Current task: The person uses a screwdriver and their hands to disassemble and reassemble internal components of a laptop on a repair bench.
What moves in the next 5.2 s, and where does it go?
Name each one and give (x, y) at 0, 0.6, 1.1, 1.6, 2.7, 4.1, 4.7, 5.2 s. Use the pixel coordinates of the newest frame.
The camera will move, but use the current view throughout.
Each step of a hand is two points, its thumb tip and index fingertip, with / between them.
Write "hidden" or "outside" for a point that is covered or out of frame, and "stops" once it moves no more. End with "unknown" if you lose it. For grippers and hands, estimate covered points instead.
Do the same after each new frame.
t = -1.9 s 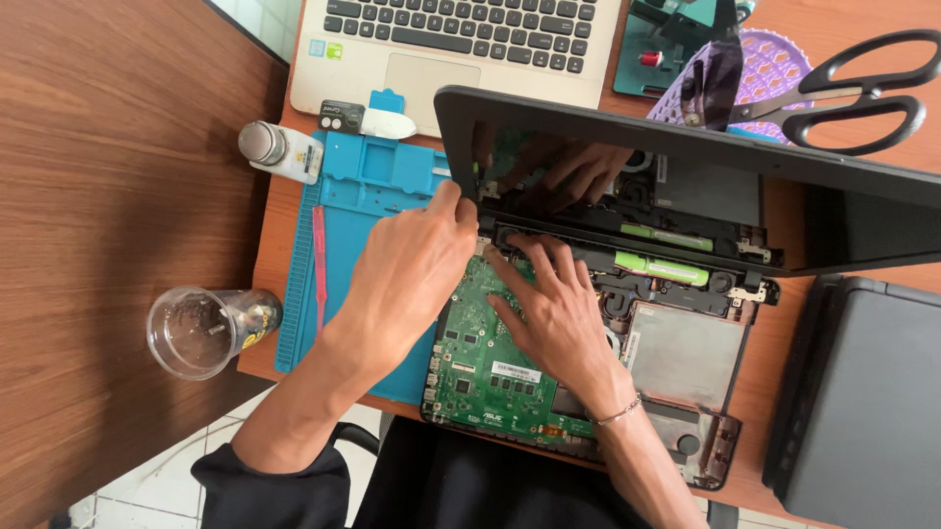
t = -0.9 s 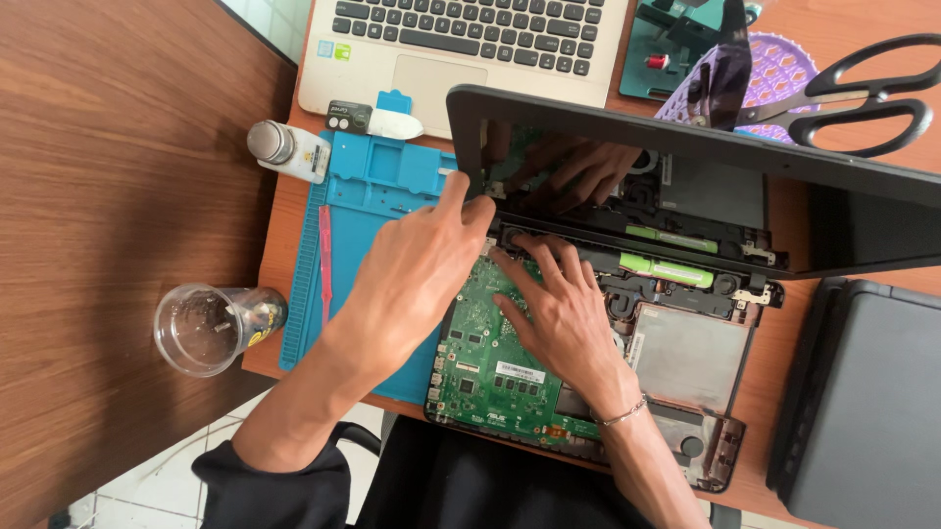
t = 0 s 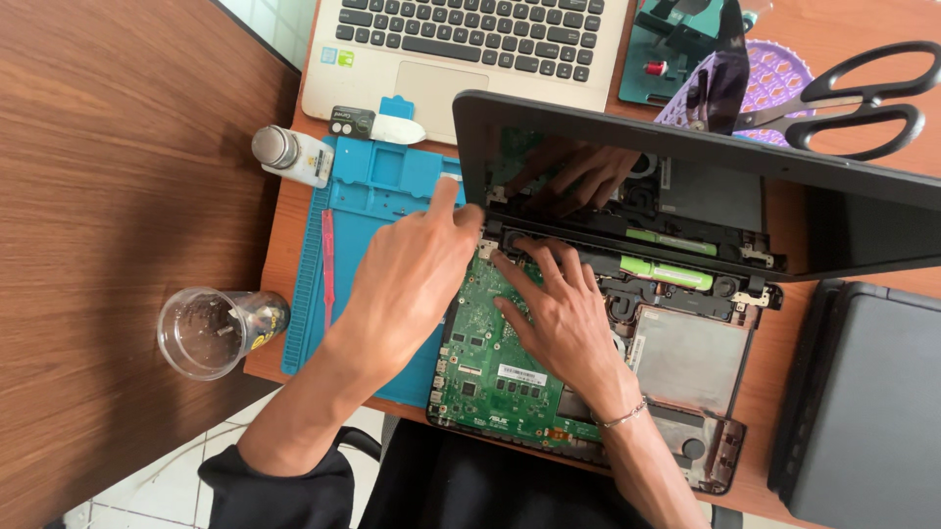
green precision screwdriver: hidden hidden (416, 243) (389, 272) (359, 294) (347, 314) (349, 315) (379, 320)
left hand: (450, 241)/(448, 229) (444, 249)/(449, 225) (427, 250)/(401, 252) (383, 277)/(373, 276) (356, 298)/(349, 296) (341, 323)/(337, 318) (342, 324)/(338, 321) (368, 325)/(364, 321)
right hand: (499, 302)/(497, 255) (499, 303)/(499, 256) (496, 296)/(497, 251) (482, 244)/(491, 234) (445, 254)/(444, 250) (442, 276)/(437, 259) (443, 272)/(437, 266) (449, 296)/(454, 286)

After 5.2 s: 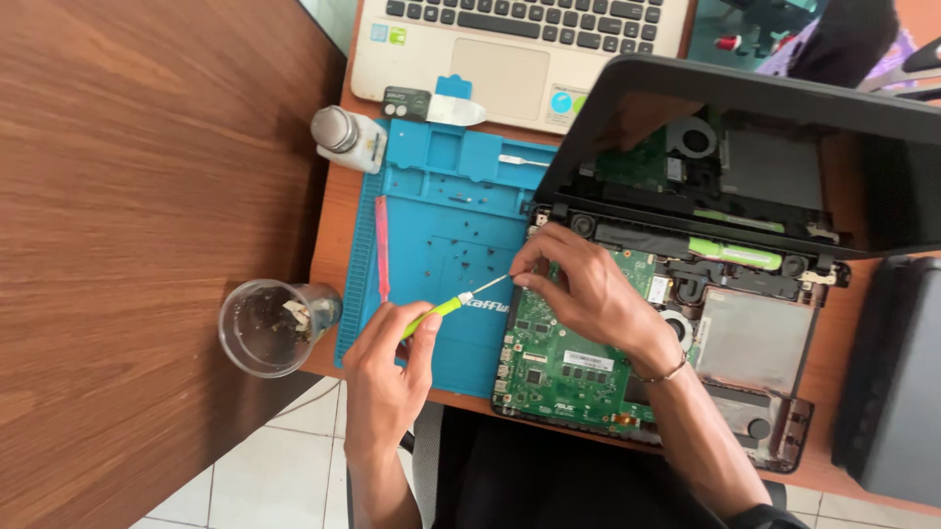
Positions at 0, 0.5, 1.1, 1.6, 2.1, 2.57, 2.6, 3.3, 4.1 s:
green precision screwdriver: (445, 307) (482, 303) (494, 258) (516, 222) (524, 217) (535, 216) stops
tiny black screw: (510, 273) (543, 277) hidden hidden hidden hidden hidden hidden hidden
left hand: (436, 313)/(429, 309) (473, 309)/(466, 301) (495, 264)/(483, 255) (519, 225)/(500, 228) (526, 221)/(505, 223) (535, 224)/(516, 224) (534, 224)/(516, 224) (541, 216)/(523, 211) (524, 237)/(534, 208)
right hand: (517, 282)/(523, 272) (550, 281)/(555, 271) (574, 281)/(577, 246) (569, 285)/(569, 244) stops

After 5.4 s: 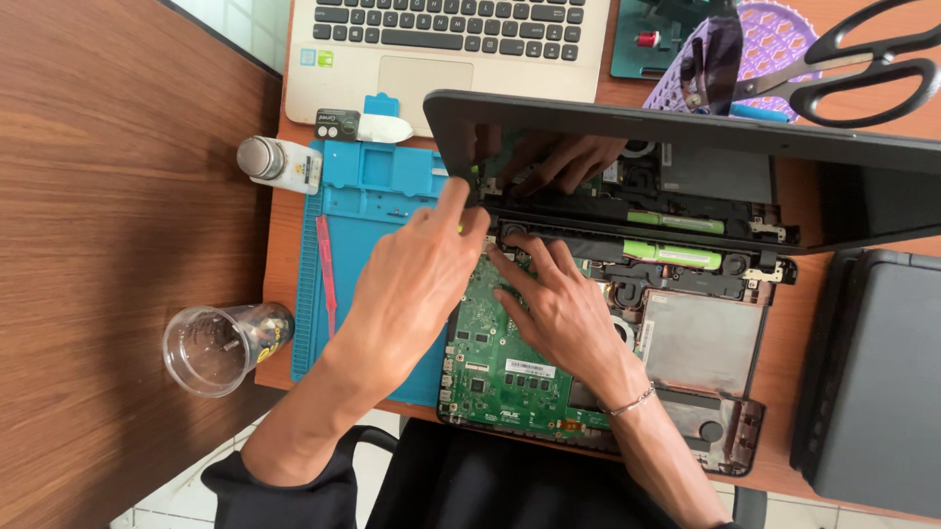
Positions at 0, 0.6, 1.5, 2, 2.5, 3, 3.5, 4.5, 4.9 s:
left hand: (452, 249)/(455, 231) (435, 246)/(432, 234) (445, 251)/(458, 219) (440, 246)/(451, 221) (451, 249)/(460, 223) (445, 253)/(455, 221) (452, 256)/(461, 230) (447, 256)/(456, 230) (462, 240)/(445, 229)

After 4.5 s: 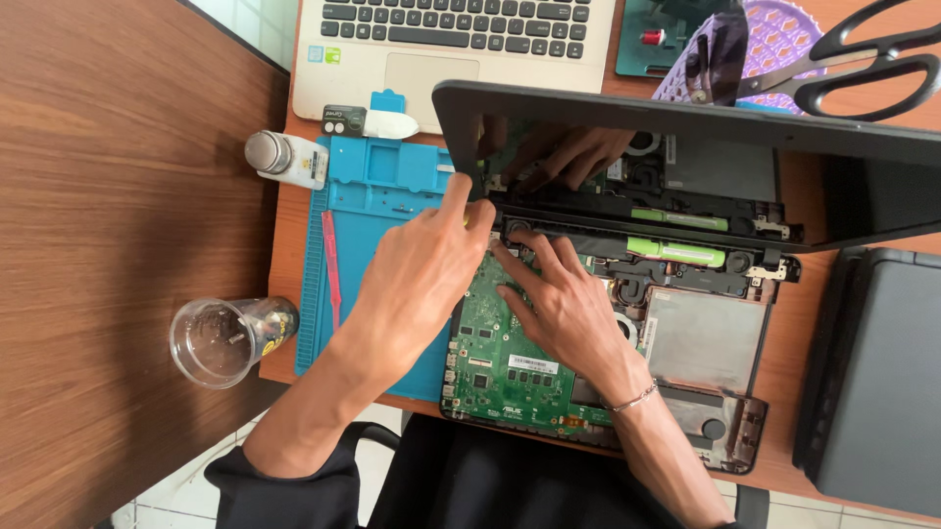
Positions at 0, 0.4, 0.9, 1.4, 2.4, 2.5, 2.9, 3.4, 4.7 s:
green precision screwdriver: hidden hidden hidden hidden (376, 283) (373, 287) (353, 295) (341, 290) (420, 288)
left hand: (452, 249)/(461, 223) (467, 233)/(450, 222) (438, 248)/(443, 220) (440, 245)/(443, 221) (366, 296)/(356, 279) (362, 303)/(354, 287) (350, 308)/(339, 296) (336, 303)/(327, 296) (406, 294)/(396, 293)
right hand: (502, 290)/(498, 244) (501, 289)/(497, 244) (501, 290)/(496, 247) (500, 290)/(497, 247) (468, 282)/(462, 249) (451, 284)/(443, 250) (419, 275)/(419, 265) (424, 267)/(424, 250) (483, 285)/(482, 261)

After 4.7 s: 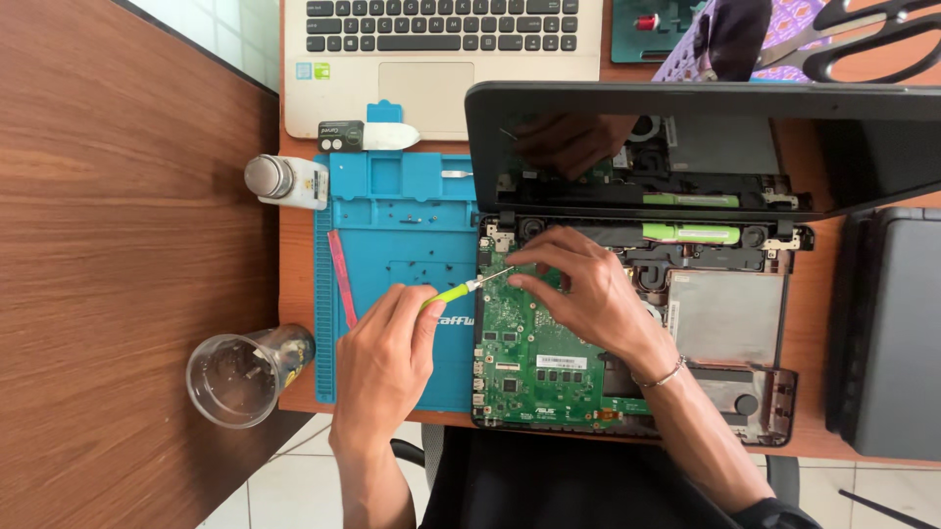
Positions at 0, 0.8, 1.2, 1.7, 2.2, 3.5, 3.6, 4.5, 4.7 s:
green precision screwdriver: (453, 294) (459, 294) (442, 281) (459, 234) (465, 230) (466, 235) hidden hidden hidden
left hand: (440, 302)/(429, 302) (447, 304)/(436, 300) (434, 283)/(429, 280) (454, 238)/(442, 237) (468, 238)/(457, 234) (466, 250)/(438, 253) (471, 256)/(472, 230) (460, 254)/(457, 231) (474, 253)/(477, 229)

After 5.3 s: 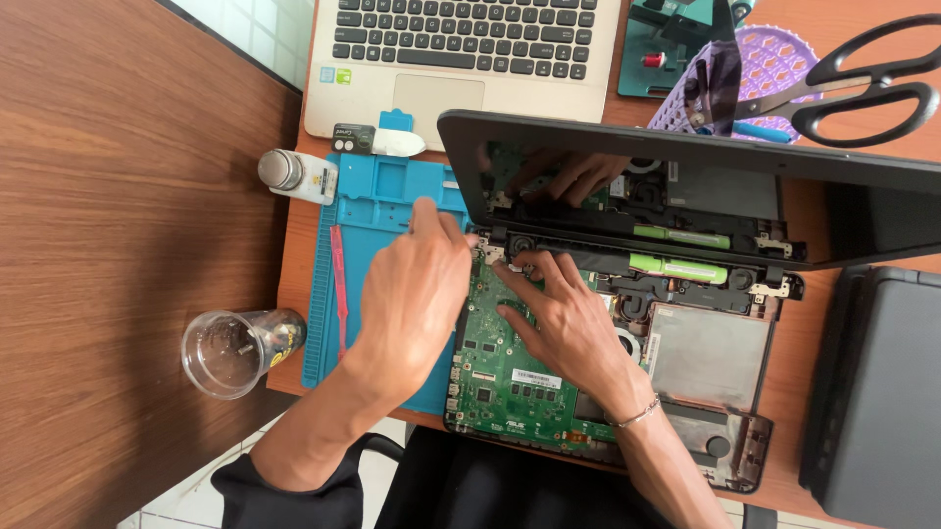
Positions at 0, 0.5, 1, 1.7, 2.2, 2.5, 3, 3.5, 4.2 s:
left hand: (463, 246)/(433, 247) (436, 259)/(434, 243) (451, 261)/(447, 251) (458, 251)/(462, 232) (453, 252)/(455, 233) (451, 263)/(454, 242) (444, 262)/(449, 243) (447, 260)/(452, 242) (446, 251)/(450, 233)

